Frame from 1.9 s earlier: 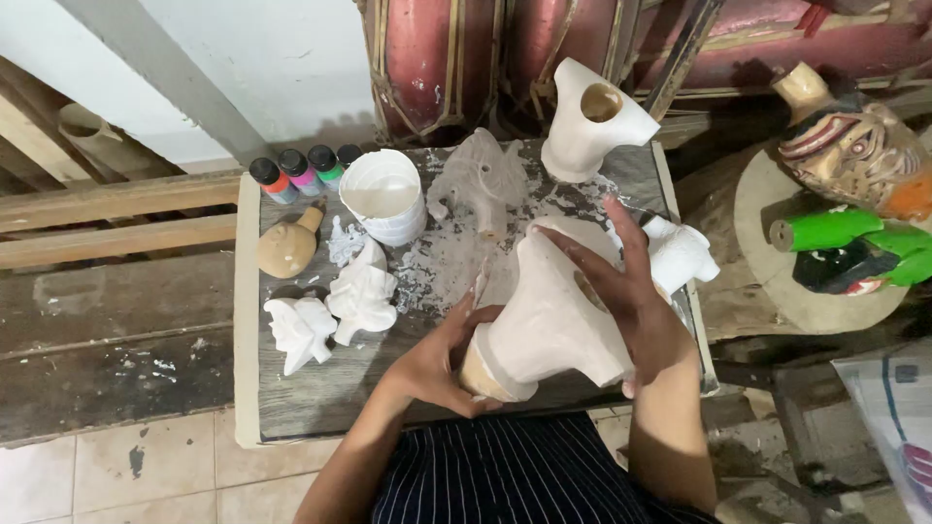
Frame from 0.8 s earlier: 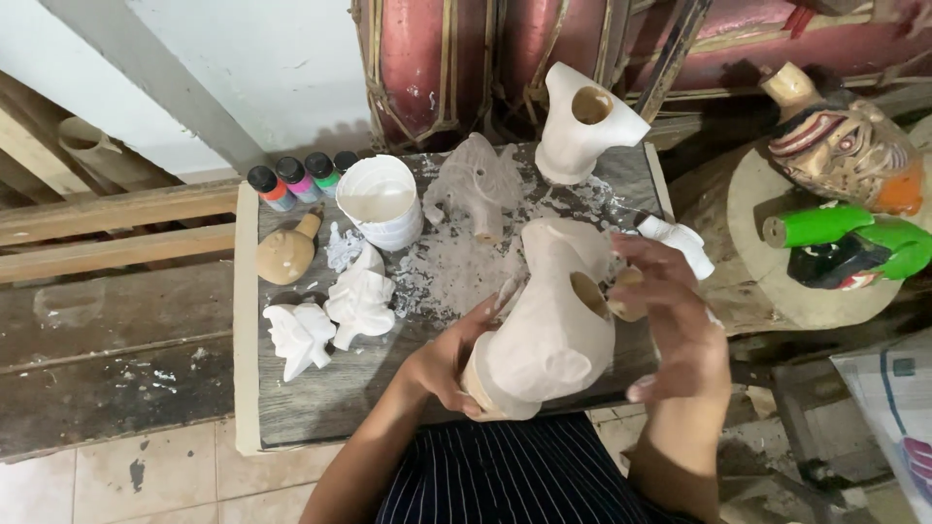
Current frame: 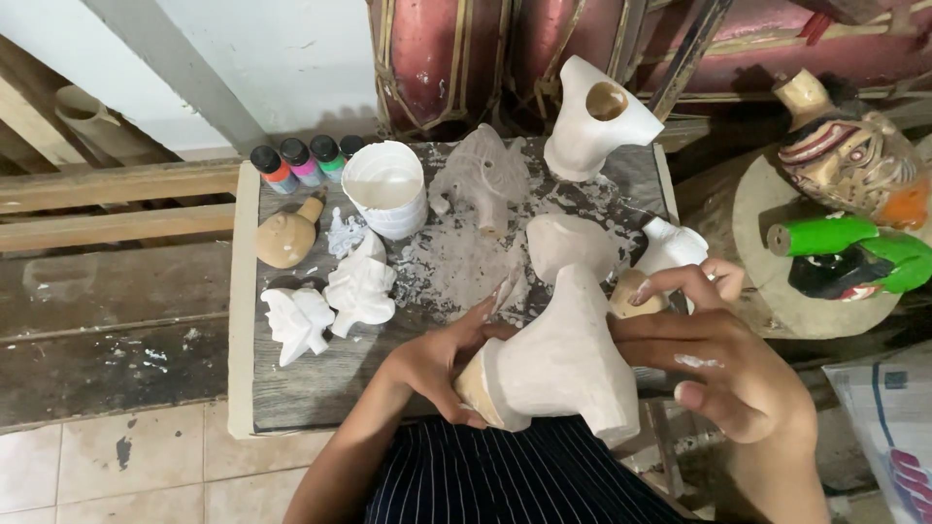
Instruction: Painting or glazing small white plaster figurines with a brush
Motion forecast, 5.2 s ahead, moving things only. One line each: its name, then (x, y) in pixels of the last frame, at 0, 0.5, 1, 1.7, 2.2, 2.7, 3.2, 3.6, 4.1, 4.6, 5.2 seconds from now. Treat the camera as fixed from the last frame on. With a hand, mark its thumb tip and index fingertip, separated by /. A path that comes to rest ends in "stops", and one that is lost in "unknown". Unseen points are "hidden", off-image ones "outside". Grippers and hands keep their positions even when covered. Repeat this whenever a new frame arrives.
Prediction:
large white puppet torso: (556, 357) (553, 355) (541, 321) (577, 305) (709, 221) (718, 181) (697, 161) (681, 165) (681, 162) (674, 161) (671, 170)
left hand: (474, 425)/(506, 285) (466, 422)/(495, 286) (470, 398)/(481, 266) (491, 356)/(506, 203) (483, 274)/(496, 208) (458, 293)/(484, 248) (433, 295)/(444, 260) (426, 294)/(452, 261) (441, 299)/(464, 260) (461, 294)/(476, 254) (464, 297)/(471, 258)
right hand: (679, 386)/(611, 360) (687, 391)/(611, 358) (624, 323)/(593, 317) (724, 346)/(666, 330) (883, 203)/(792, 211) (787, 59)/(752, 165) (740, 58)/(751, 60) (710, 48)/(703, 162) (710, 56)/(702, 151) (688, 56)/(691, 150) (685, 86)/(689, 154)

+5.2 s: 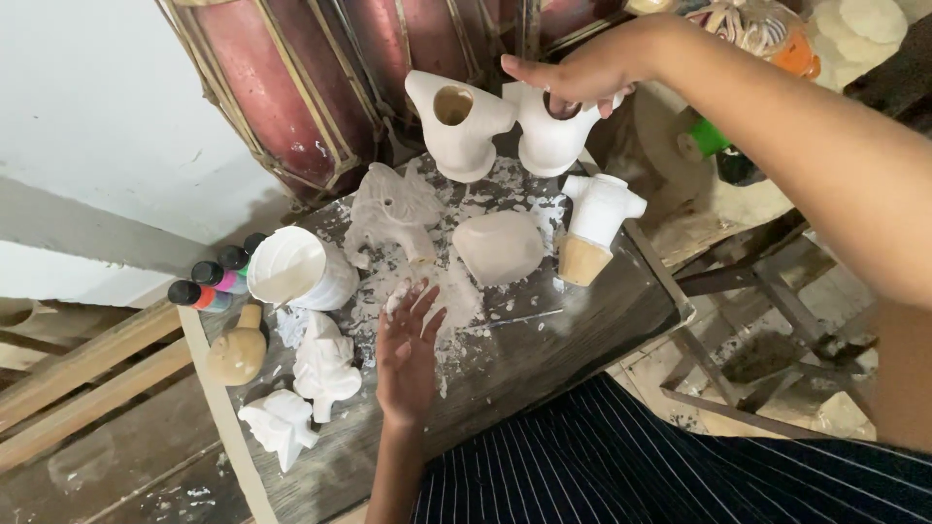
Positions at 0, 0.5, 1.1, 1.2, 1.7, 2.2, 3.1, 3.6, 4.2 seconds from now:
left hand: (406, 343)/(394, 306) (400, 346)/(395, 309) (410, 341)/(400, 302) (412, 344)/(402, 304) (451, 326)/(434, 310) (417, 322)/(434, 326) (413, 333)/(426, 332) (429, 324)/(430, 319) (410, 319)/(438, 327)
right hand: (502, 64)/(556, 112) (511, 46)/(594, 92) (496, 61)/(551, 124) (497, 54)/(545, 120) (514, 225)/(502, 221) (436, 271)/(423, 262) (436, 303)/(416, 313) (436, 310)/(408, 305) (426, 335)/(416, 319)

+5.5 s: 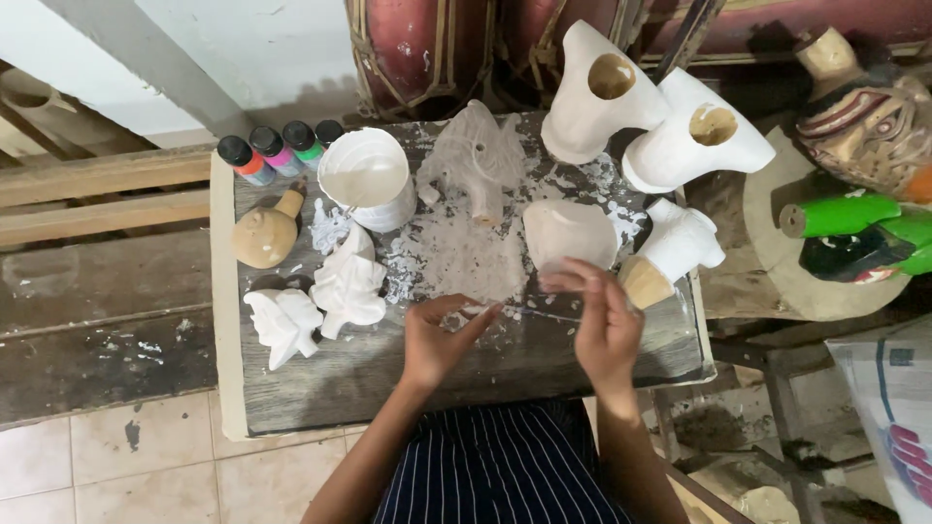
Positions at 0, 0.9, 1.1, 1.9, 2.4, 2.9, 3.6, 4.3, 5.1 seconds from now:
rounded off-white plaster piece: (569, 237) (568, 236) (570, 235) (517, 280) (475, 282) (466, 276) (459, 274) (466, 272) (473, 274)
thin paintbrush: (545, 314) (545, 314) (545, 314) (545, 314) hidden hidden (540, 324) (578, 261) (357, 173)
left hand: (501, 310)/(494, 310) (498, 266)/(522, 261) (498, 267)/(526, 260) (424, 314)/(458, 294) (392, 330)/(397, 301) (413, 327)/(399, 296) (424, 333)/(398, 292) (483, 342)/(410, 297) (485, 322)/(430, 280)
right hand: (592, 277)/(559, 264) (652, 183)/(613, 173) (651, 186)/(610, 174) (616, 257)/(577, 226) (570, 249)/(527, 229) (558, 250)/(525, 239) (542, 328)/(546, 319) (603, 305)/(595, 287) (364, 161)/(371, 154)

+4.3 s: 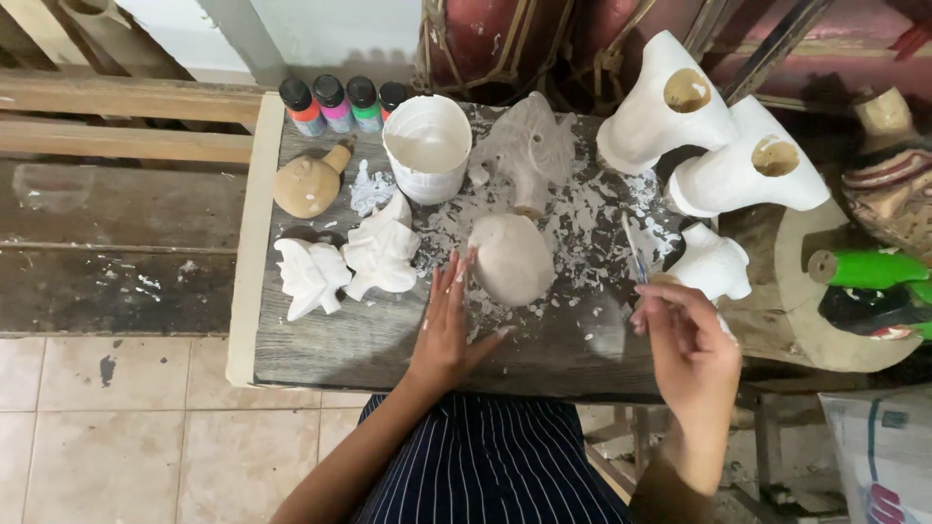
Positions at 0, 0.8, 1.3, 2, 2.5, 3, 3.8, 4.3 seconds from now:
thin paintbrush: (638, 262) (435, 137) (438, 138) (594, 246) (592, 250) (585, 218) (582, 221) (593, 230)
left hand: (513, 329)/(459, 270) (516, 310)/(476, 258) (516, 307)/(476, 256) (513, 302)/(476, 252) stops
right hand: (647, 311)/(644, 292) (436, 128)/(445, 123) (444, 133)/(454, 139) (655, 217)/(632, 239) (648, 217)/(626, 240) (641, 185)/(623, 205) (637, 187)/(620, 203) (648, 195)/(627, 214)

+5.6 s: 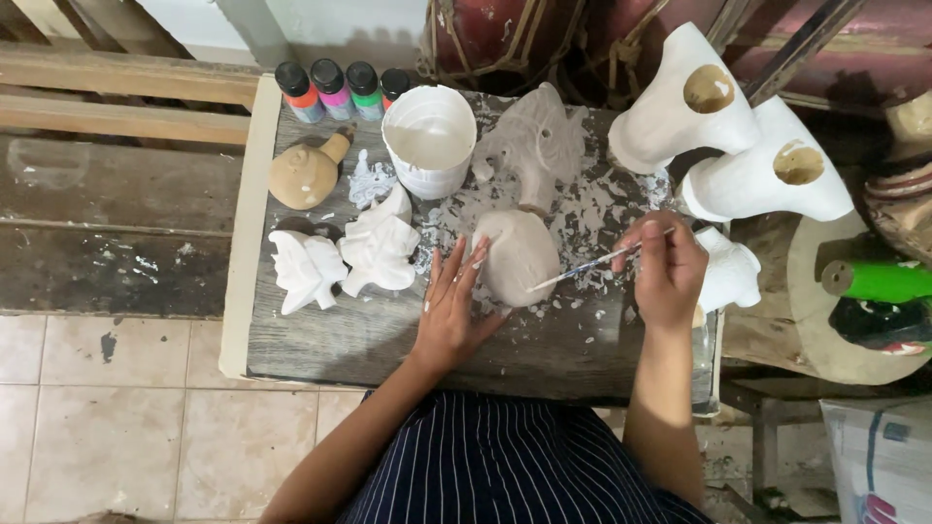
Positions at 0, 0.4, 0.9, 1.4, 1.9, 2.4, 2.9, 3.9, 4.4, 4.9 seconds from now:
thin paintbrush: (601, 261) (581, 230) (590, 238) (596, 263) (588, 257) (575, 238) (580, 244) (607, 246) (603, 235) (600, 222)
right hand: (655, 225)/(634, 245) (636, 196)/(617, 214) (648, 208)/(625, 220) (643, 221)/(623, 247) (633, 223)/(614, 241) (619, 211)/(600, 227) (626, 218)/(607, 236) (673, 216)/(649, 233) (674, 203)/(650, 219) (673, 194)/(645, 206)

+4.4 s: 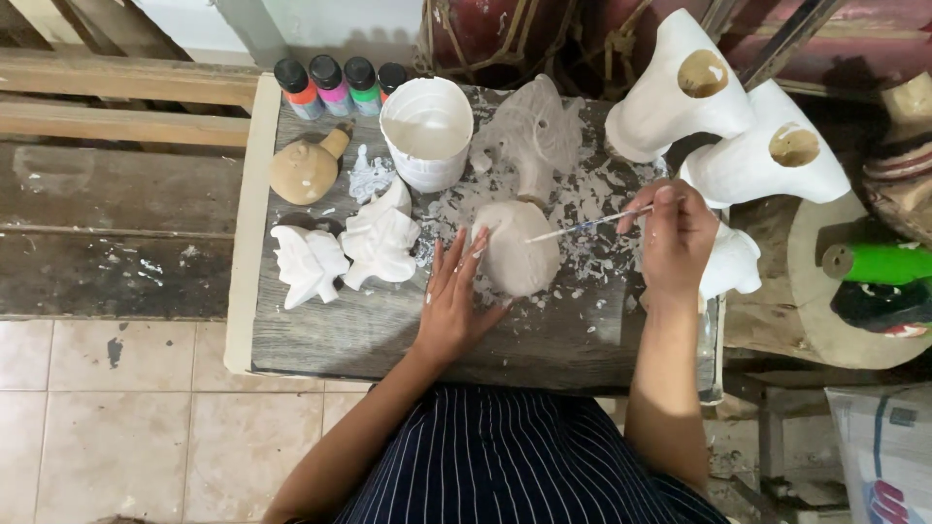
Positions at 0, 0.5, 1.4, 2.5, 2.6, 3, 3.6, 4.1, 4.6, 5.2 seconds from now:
thin paintbrush: (599, 221) (596, 208) (606, 234) (599, 235) (599, 231) (590, 235) (587, 243) (584, 245) (582, 250) (575, 234)
right hand: (668, 186)/(645, 204) (667, 177)/(640, 191) (672, 181)/(645, 205) (659, 180)/(634, 207) (663, 178)/(640, 202) (647, 183)/(628, 197) (642, 190)/(625, 214) (642, 197)/(624, 223) (626, 205)/(609, 231) (628, 209)/(601, 224)

